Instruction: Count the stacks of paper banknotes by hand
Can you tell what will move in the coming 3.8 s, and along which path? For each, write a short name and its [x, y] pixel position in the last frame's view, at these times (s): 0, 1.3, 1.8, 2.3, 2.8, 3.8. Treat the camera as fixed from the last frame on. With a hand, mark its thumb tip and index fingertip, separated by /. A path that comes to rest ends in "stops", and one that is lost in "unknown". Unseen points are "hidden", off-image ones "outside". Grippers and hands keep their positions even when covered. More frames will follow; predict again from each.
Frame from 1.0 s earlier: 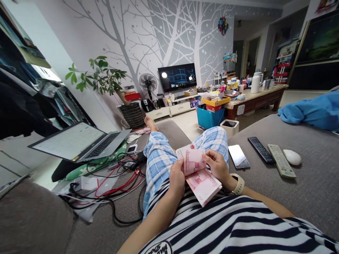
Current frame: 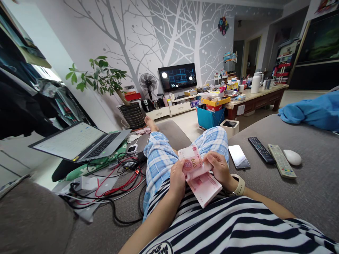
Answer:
stack of paper banknotes: [199, 175] [200, 177] [199, 176] [192, 160] [192, 152] [202, 156]
right hand: [206, 154]/[205, 163] [200, 156]/[206, 161] [203, 156]/[202, 158] [197, 165]/[190, 157] [193, 150]/[193, 147] [204, 148]/[192, 144]

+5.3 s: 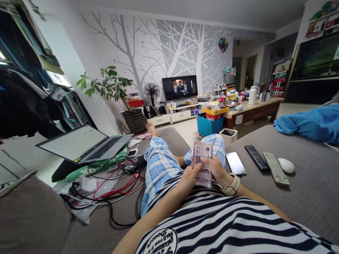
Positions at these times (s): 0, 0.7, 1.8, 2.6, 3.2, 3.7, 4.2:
stack of paper banknotes: [202, 164] [209, 151] [207, 153] stops
left hand: [203, 163]/[205, 165] [202, 154]/[199, 149] [215, 177]/[212, 165] [215, 177]/[212, 173] [213, 174]/[213, 174] [210, 172]/[210, 169] [204, 158]/[204, 155]
right hand: [200, 157]/[196, 152] [205, 153]/[205, 145] [213, 145]/[202, 145] [209, 150]/[202, 149] [209, 154]/[201, 153] [211, 146]/[209, 142] [208, 153]/[206, 149]

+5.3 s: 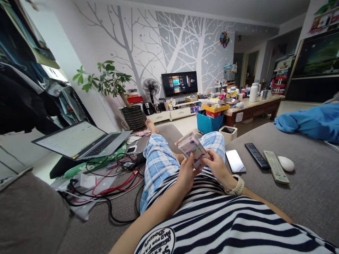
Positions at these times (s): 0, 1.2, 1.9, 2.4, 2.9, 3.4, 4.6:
stack of paper banknotes: [193, 150] [213, 149] [213, 146] [196, 152] [191, 165] [212, 149] [215, 155]
left hand: [193, 152]/[198, 153] [214, 154]/[214, 149] unknown
right hand: [201, 159]/[201, 154] [216, 152]/[215, 149] [211, 152]/[210, 150] [203, 148]/[203, 137] [190, 157]/[188, 158] [218, 150]/[215, 152] [217, 152]/[213, 152]

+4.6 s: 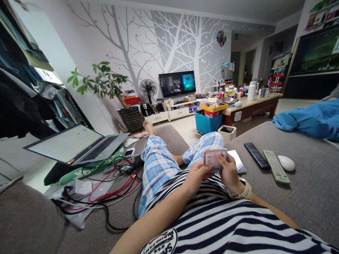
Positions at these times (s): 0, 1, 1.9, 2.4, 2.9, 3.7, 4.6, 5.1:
stack of paper banknotes: [215, 159] [215, 166] [201, 159] [201, 159] [202, 160] [202, 161] [202, 161] [205, 171]
left hand: [213, 164]/[217, 165] [211, 162]/[212, 161] [203, 161]/[203, 159] [198, 157]/[203, 158] [197, 158]/[202, 159] [197, 158]/[202, 159] [198, 158]/[202, 160] [199, 158]/[203, 156]
right hand: [217, 155]/[212, 155] [218, 155]/[207, 160] [210, 154]/[214, 161] [210, 155]/[213, 161] [212, 159]/[209, 161] [211, 160]/[212, 166] [215, 159]/[214, 168] [214, 157]/[213, 165]

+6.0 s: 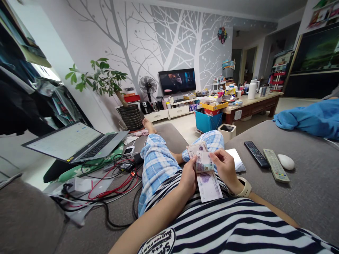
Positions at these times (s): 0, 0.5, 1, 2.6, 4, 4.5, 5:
right hand: [211, 154]/[213, 160] [211, 154]/[212, 160] [212, 156]/[210, 161] [212, 159]/[211, 167] [211, 154]/[214, 162] [207, 152]/[212, 158] [208, 154]/[212, 161]

